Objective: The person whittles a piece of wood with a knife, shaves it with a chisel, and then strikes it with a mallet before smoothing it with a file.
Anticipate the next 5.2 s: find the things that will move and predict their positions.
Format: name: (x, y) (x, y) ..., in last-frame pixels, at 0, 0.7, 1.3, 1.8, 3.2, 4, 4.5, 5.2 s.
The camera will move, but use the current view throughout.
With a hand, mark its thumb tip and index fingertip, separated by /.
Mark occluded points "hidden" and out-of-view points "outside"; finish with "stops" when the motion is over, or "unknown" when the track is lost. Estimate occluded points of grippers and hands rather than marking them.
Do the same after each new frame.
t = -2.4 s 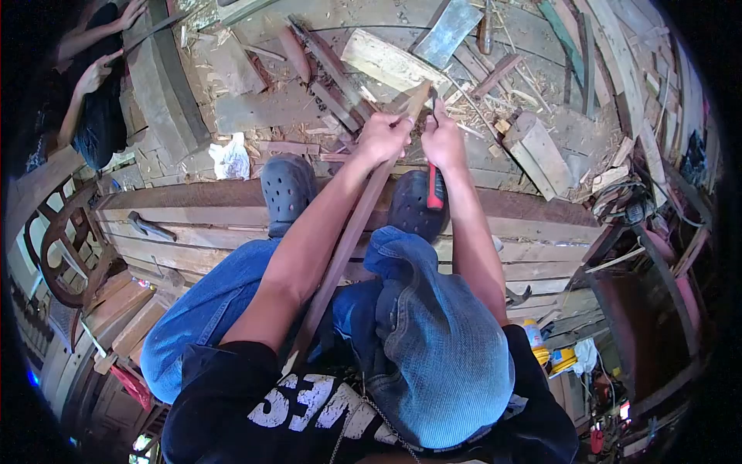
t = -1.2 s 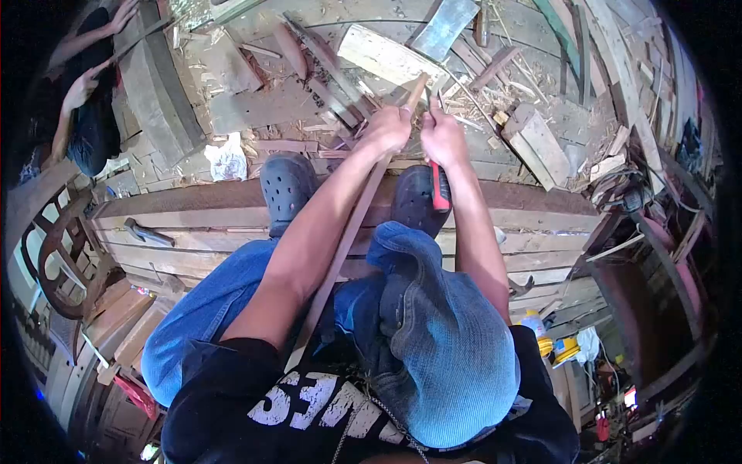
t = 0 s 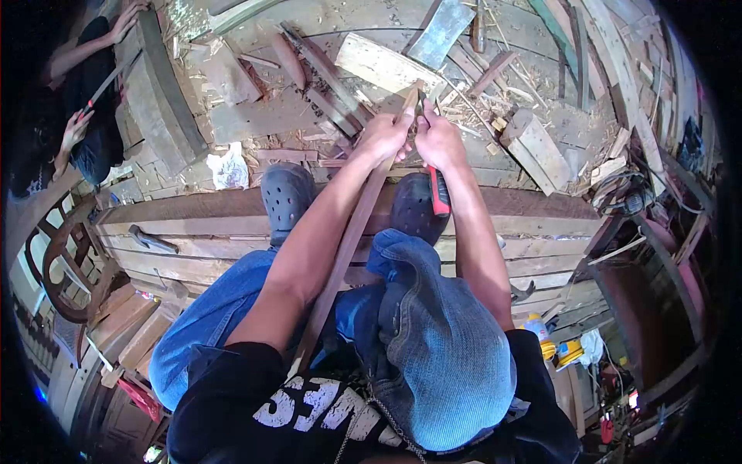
red-handled knife: (435, 168) (432, 159) (431, 167) (435, 174) (436, 170) (429, 168) (429, 153) (435, 159)
left hand: (408, 106)/(410, 134) (410, 113)/(408, 139) (410, 109)/(408, 139) (412, 112)/(407, 143) (420, 119)/(417, 122) (406, 118)/(400, 116) (409, 121)/(402, 115) (411, 121)/(398, 112)

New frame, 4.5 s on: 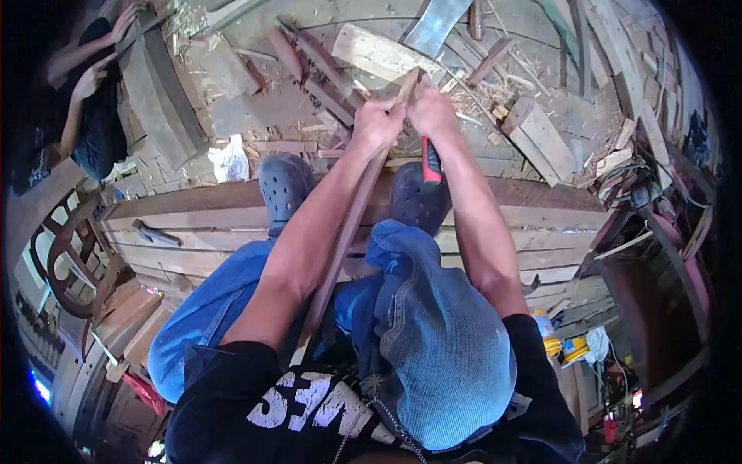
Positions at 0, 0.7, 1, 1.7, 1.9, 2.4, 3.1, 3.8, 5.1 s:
red-handled knife: (428, 142) (434, 147) (430, 153) (432, 141) (439, 155) (437, 151) (427, 150) (428, 150) (426, 126)
right hand: (409, 103)/(424, 83) (411, 107)/(422, 87) (414, 103)/(426, 90) (413, 100)/(423, 87) (425, 108)/(430, 90) (417, 106)/(427, 84) (411, 102)/(421, 83) (413, 106)/(424, 89) (416, 118)/(428, 112)

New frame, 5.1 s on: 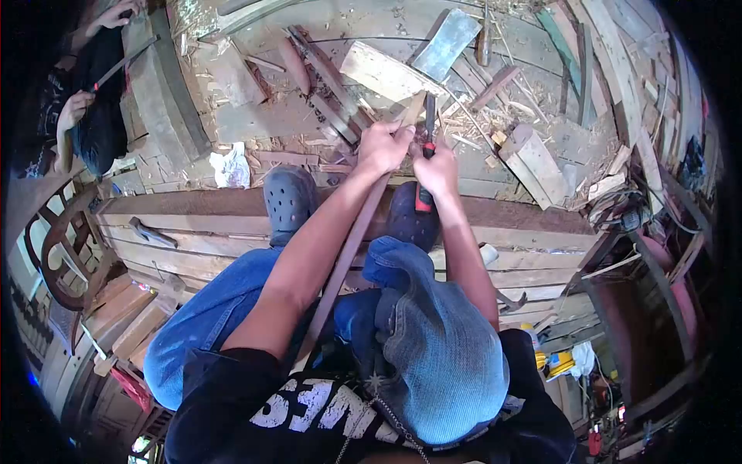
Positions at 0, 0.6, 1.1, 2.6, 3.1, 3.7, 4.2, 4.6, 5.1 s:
red-handled knife: (428, 151) (431, 163) (433, 156) (432, 161) (428, 156) (425, 152) (428, 154) (428, 145) (441, 166)
left hand: (409, 129)/(400, 125) (410, 144)/(404, 137) (409, 145)/(401, 133) (409, 146)/(395, 134) (409, 147)/(394, 137) (412, 143)/(407, 137) (410, 143)/(405, 137) (404, 160)/(404, 156) (397, 141)/(396, 140)
right hand: (419, 143)/(430, 136) (430, 164)/(427, 181) (430, 153)/(425, 175) (428, 162)/(426, 180) (421, 155)/(419, 177) (416, 153)/(423, 163) (418, 156)/(421, 170) (419, 145)/(420, 163) (436, 162)/(431, 179)

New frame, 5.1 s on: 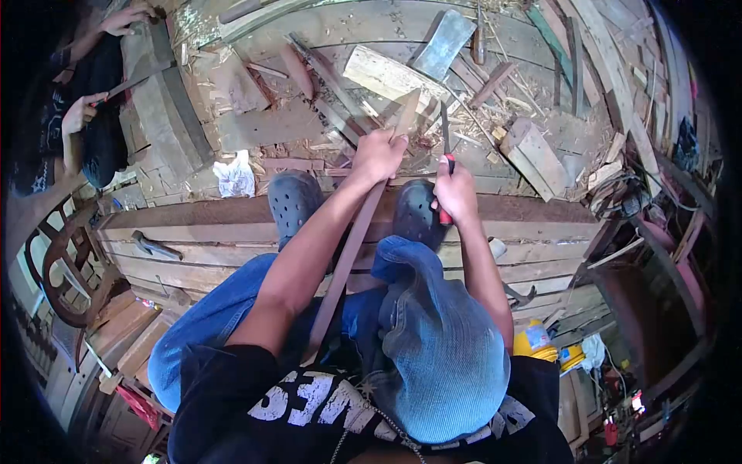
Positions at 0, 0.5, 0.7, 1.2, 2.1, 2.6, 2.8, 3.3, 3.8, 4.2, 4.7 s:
long wooden stick with a pointed tip: (357, 230) (359, 236) (362, 233) (359, 232) (363, 234) (366, 236) (365, 234) (364, 240) (367, 238) stops
red-handled knife: (448, 161) (431, 154) (430, 150) (431, 145) (434, 145) (436, 154) (433, 146) (440, 157) (444, 157) (439, 149) (441, 157)
right hand: (443, 157)/(439, 175) (426, 151)/(426, 178) (423, 151)/(422, 178) (424, 144)/(425, 161) (427, 141)/(425, 165) (429, 152)/(428, 179) (425, 146)/(422, 173) (435, 155)/(436, 179) (438, 157)/(438, 180) (433, 148)/(432, 174) (436, 155)/(436, 181)

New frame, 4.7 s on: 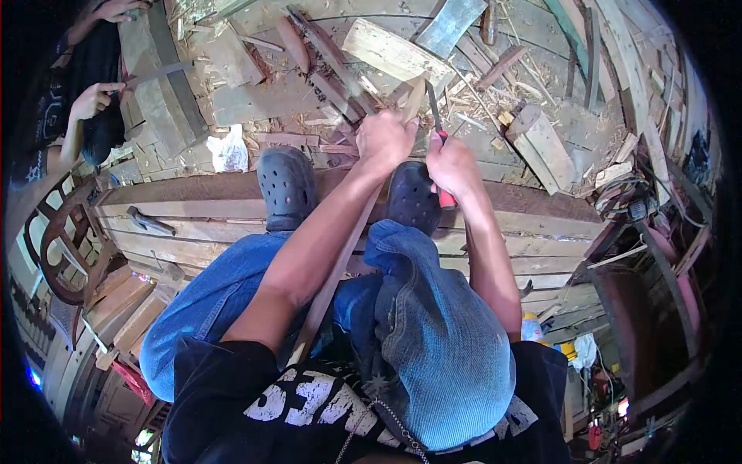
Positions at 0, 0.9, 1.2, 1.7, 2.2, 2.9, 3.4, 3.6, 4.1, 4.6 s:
red-handled knife: (441, 138) (439, 129) (436, 124) (445, 135) (437, 146) (437, 131) (440, 135) (437, 127) (437, 143) (438, 125)
left hand: (416, 125)/(403, 118) (416, 124)/(396, 127) (417, 125)/(399, 128) (409, 118)/(408, 132) (415, 126)/(409, 123) (414, 127)/(404, 120) (419, 122)/(416, 125) (420, 123)/(418, 126) (411, 107)/(410, 120) (416, 110)/(410, 119)
right hand: (435, 136)/(433, 164) (421, 126)/(432, 140) (418, 127)/(425, 142) (437, 131)/(432, 156) (431, 143)/(430, 168) (427, 129)/(427, 152) (429, 132)/(427, 158) (424, 127)/(425, 149) (430, 142)/(430, 165) (431, 118)/(429, 144)

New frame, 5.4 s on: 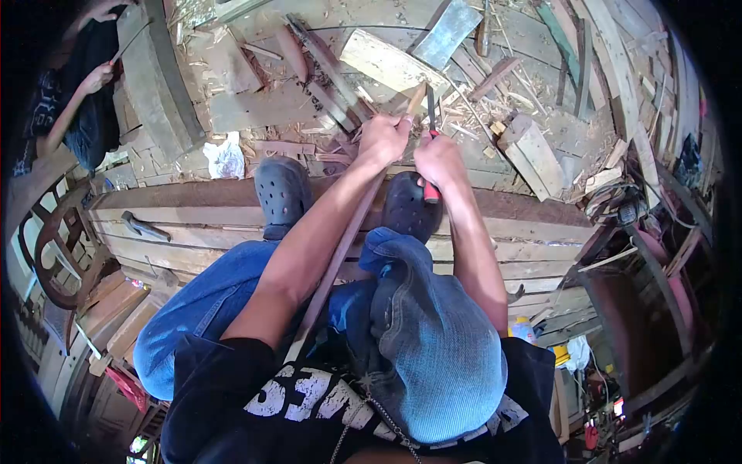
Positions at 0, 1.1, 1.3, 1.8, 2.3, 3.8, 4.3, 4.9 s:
red-handled knife: (434, 137) (431, 131) (435, 134) (440, 148) (431, 136) (434, 140) (465, 155) (436, 154)
left hand: (410, 117)/(406, 125) (420, 125)/(401, 123) (409, 118)/(413, 138) (414, 133)/(407, 142) (417, 138)/(410, 146) (415, 139)/(404, 134) (420, 137)/(409, 128) (413, 131)/(397, 132)
right hand: (424, 131)/(424, 157) (423, 126)/(424, 143) (427, 132)/(426, 156) (433, 145)/(431, 173) (419, 135)/(422, 148) (423, 136)/(423, 160) (459, 147)/(453, 166) (432, 151)/(428, 173)

